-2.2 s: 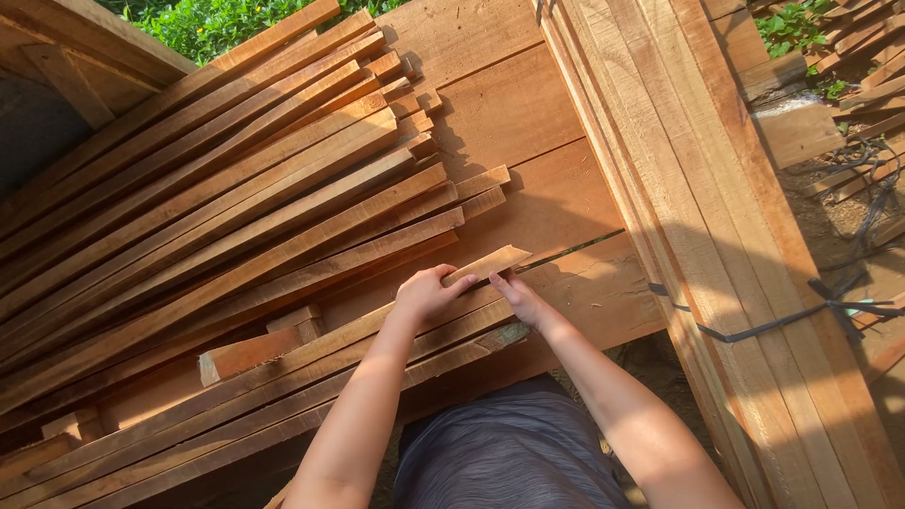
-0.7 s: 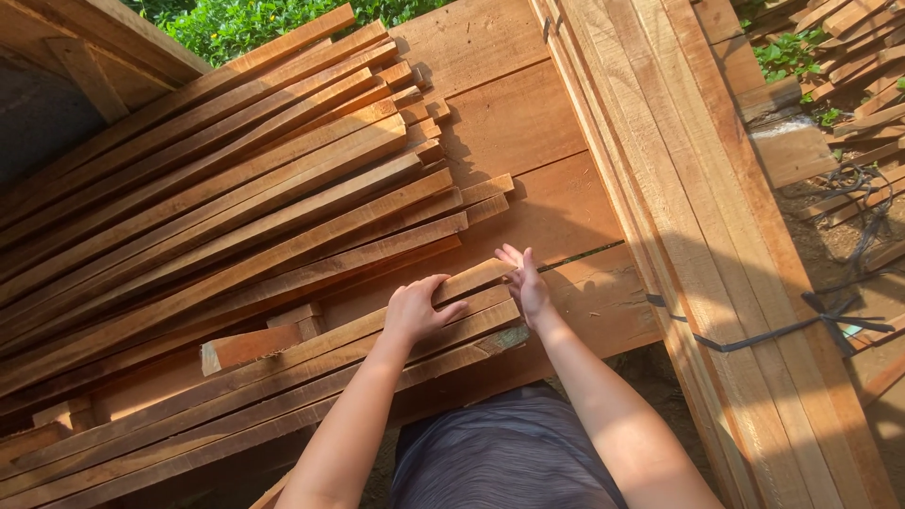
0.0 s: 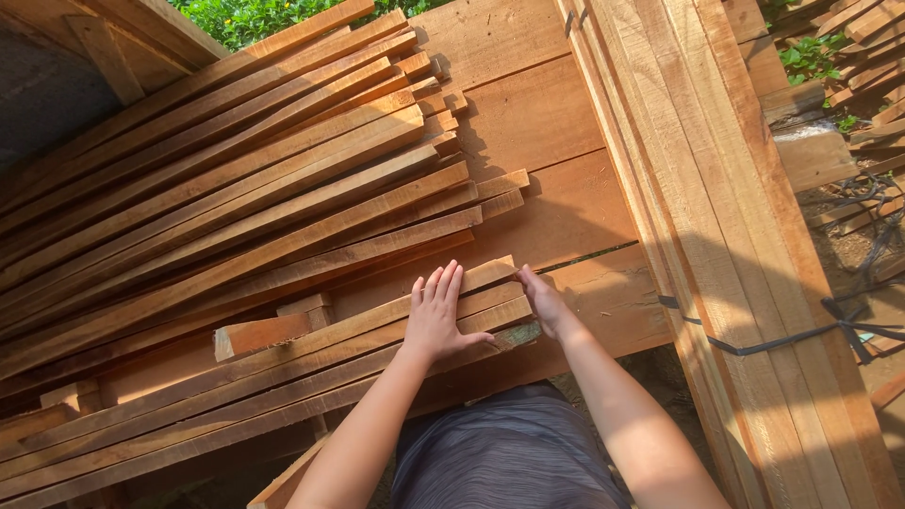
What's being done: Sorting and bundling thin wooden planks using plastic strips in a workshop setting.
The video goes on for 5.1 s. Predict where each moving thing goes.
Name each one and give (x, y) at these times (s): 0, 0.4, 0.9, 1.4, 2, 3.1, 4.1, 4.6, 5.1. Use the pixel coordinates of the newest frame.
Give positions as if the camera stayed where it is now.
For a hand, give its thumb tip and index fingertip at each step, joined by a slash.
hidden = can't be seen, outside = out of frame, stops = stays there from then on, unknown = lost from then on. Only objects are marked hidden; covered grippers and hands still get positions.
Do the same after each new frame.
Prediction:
thin wooden plank with pointed tip: (156, 400) (156, 391) (181, 393) (273, 357) (273, 357) (273, 357) (273, 357) (255, 381) (210, 411)
bundle of thin wooden planks: (177, 428) (177, 428) (177, 428) (218, 429) (189, 432) (178, 442) (184, 434) (166, 445) (137, 465)
left hand: (492, 341)/(459, 268) (489, 335)/(461, 263) (409, 352)/(405, 317) (250, 435)/(210, 393) (222, 460)/(181, 409) (190, 476)/(169, 425) (192, 468)/(171, 426) (139, 483)/(186, 467) (147, 467)/(177, 455)
right hand: (529, 264)/(516, 271) (524, 259)/(504, 261) (417, 328)/(422, 300) (358, 368)/(373, 322) (235, 436)/(279, 384) (184, 486)/(172, 414) (208, 473)/(174, 426) (145, 452)/(186, 410) (135, 440)/(174, 429)

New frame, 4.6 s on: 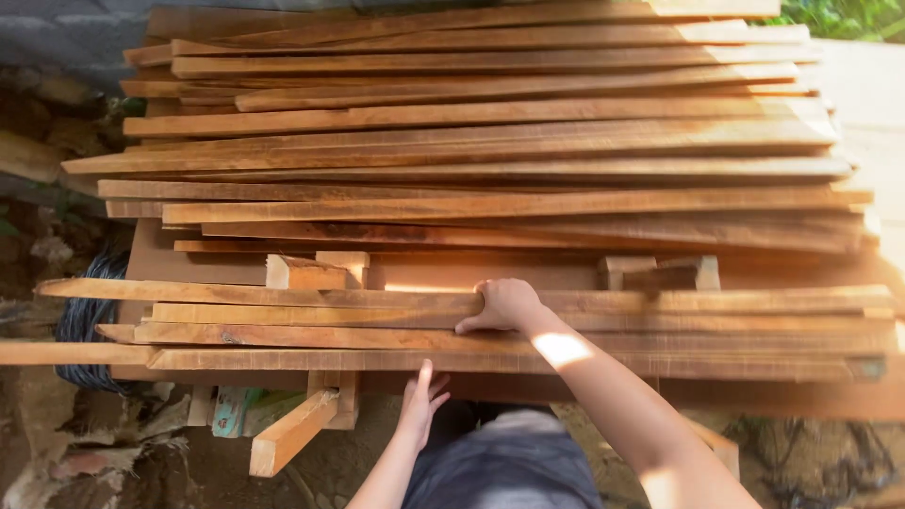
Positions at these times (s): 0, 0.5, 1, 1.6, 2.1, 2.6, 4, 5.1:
thin wooden plank with pointed tip: (467, 303) (441, 316) (437, 308) (424, 316) (368, 296) (335, 308) (352, 308) (373, 298)
bundle of thin wooden planks: (452, 336) (423, 340) (421, 338) (396, 355) (328, 334) (269, 339) (329, 338) (356, 332)
left hand: (424, 365)/(437, 365) (436, 352)/(443, 350) (429, 340)/(424, 349) (395, 429)/(411, 444) (227, 366)/(267, 341) (185, 346)/(256, 352) (217, 350)/(258, 343) (227, 335)/(256, 337)
right hand: (457, 336)/(493, 309) (454, 320)/(469, 323) (450, 315)/(461, 317) (375, 354)/(367, 342) (191, 293)/(265, 287) (183, 287)/(236, 287) (192, 307)/(259, 289) (241, 308)/(277, 274)

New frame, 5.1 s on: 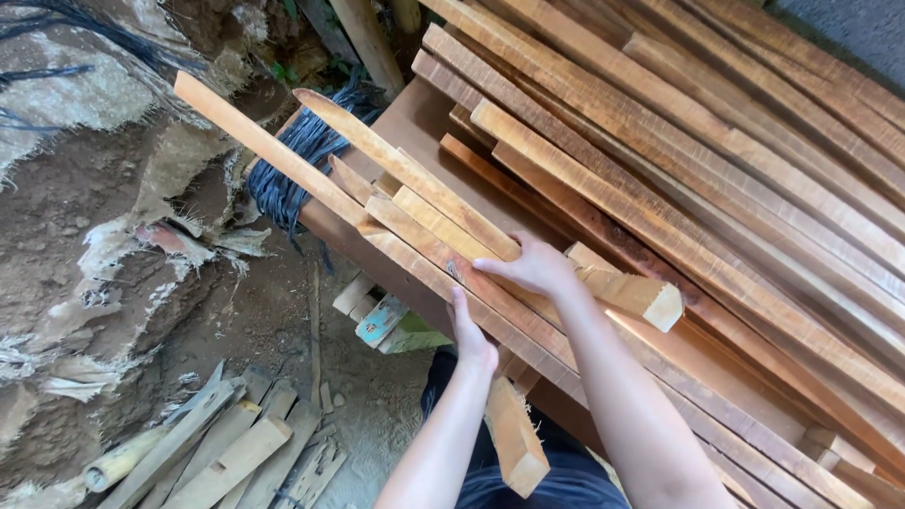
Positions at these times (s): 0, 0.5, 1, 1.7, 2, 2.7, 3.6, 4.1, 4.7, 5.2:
bundle of thin wooden planks: (651, 410) (645, 403) (636, 403) (624, 398) (624, 398) (624, 398) (624, 398) (624, 398) (645, 400) (637, 402)
dark plastic strip: hidden hidden hidden hidden hidden hidden (482, 210) (462, 178) (393, 115) (421, 176)
left hand: (455, 284)/(452, 287) (499, 301)/(473, 300) (488, 314)/(438, 278) (400, 297)/(404, 291) (285, 211)/(285, 197) (307, 210)/(295, 188) (310, 205)/(285, 174) (384, 261)/(402, 263) (418, 282)/(433, 279) (449, 269)/(434, 280)
right hand: (479, 262)/(508, 238) (481, 277)/(510, 264) (496, 292)/(517, 251) (491, 282)/(513, 237) (300, 285)/(313, 266) (331, 223)/(336, 227) (517, 260)/(526, 260) (501, 222)/(496, 224) (466, 204)/(488, 235) (452, 256)/(474, 250)

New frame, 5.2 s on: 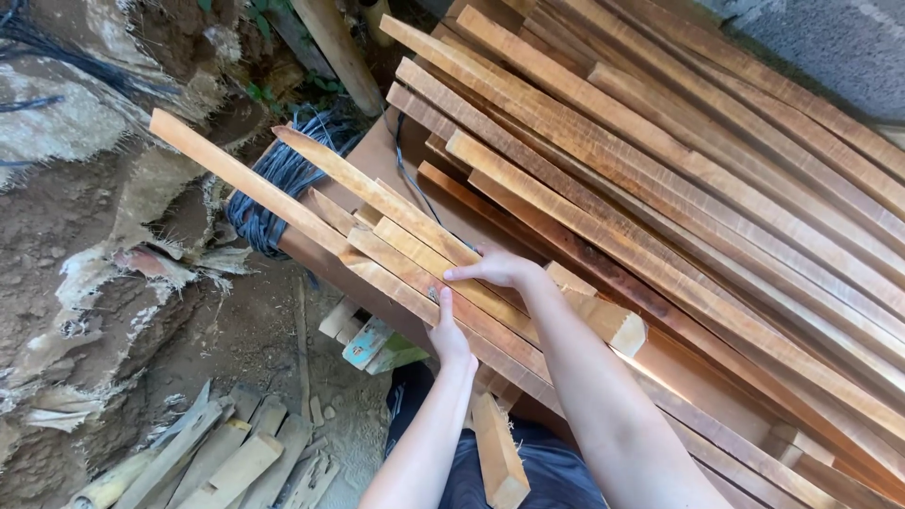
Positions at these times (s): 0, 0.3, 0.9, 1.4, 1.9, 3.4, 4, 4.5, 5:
dark plastic strip: (421, 198) (429, 201) (446, 228) (437, 203) (437, 207) (419, 335) (506, 314) (479, 293) (467, 300)
left hand: (451, 292)/(436, 300) (450, 292)/(440, 299) (452, 288)/(435, 300) (455, 298)/(446, 299) (459, 294)/(448, 300) (429, 322)/(441, 313) (480, 330)/(484, 307) (491, 317)/(494, 300) (479, 302)/(495, 295)
right hand: (453, 277)/(473, 268) (452, 273)/(474, 265) (448, 271)/(470, 260) (460, 279)/(481, 263) (454, 281)/(476, 267) (489, 252)/(492, 253) (526, 297)/(495, 276) (482, 294)/(474, 295) (487, 286)/(485, 279)

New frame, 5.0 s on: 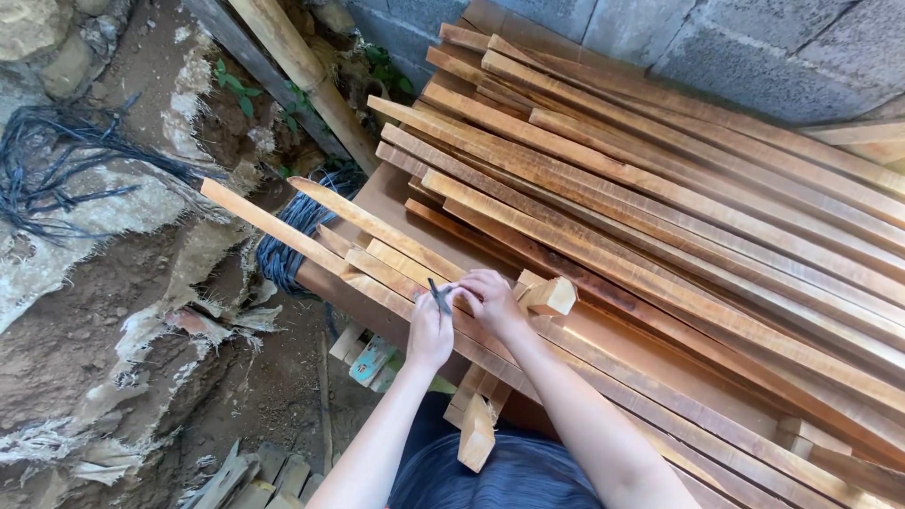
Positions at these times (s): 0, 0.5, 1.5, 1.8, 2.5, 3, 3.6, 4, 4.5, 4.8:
dark plastic strip: (443, 301) (469, 284) (469, 275) (468, 282) (462, 292) (458, 288) (460, 294) (458, 297) (463, 289) (468, 285)
left hand: (449, 297)/(463, 292) (485, 280)/(484, 275) (473, 279)/(470, 272) (467, 289)/(467, 294) (470, 302)/(467, 299) (456, 292)/(460, 289) (454, 293)/(459, 290) (455, 295)/(456, 292) (468, 293)/(456, 303) (467, 291)/(452, 310)
right hand: (460, 291)/(458, 285) (471, 277)/(467, 277) (475, 266)/(469, 275) (471, 265)/(466, 273) (474, 285)/(465, 283) (469, 290)/(462, 291) (467, 295)/(464, 293) (462, 294)/(456, 285) (471, 277)/(465, 282) (479, 272)/(472, 279)

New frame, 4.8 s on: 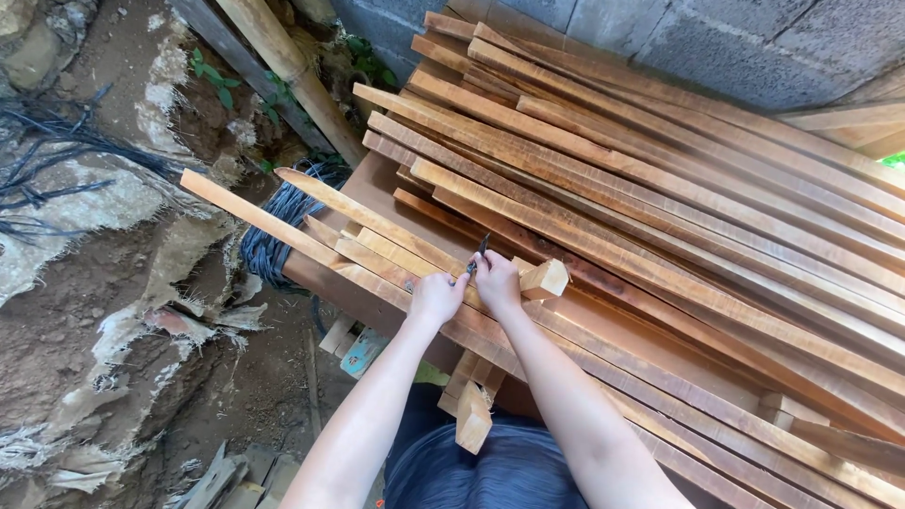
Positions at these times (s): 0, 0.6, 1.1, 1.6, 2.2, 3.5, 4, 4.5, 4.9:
left hand: (466, 277)/(452, 297) (469, 284)/(456, 309) (461, 277)/(471, 290) (473, 270)/(469, 289) (470, 269)/(460, 290) (472, 270)/(467, 280) (466, 259)/(466, 278) (473, 270)/(466, 296) (472, 273)/(459, 284)

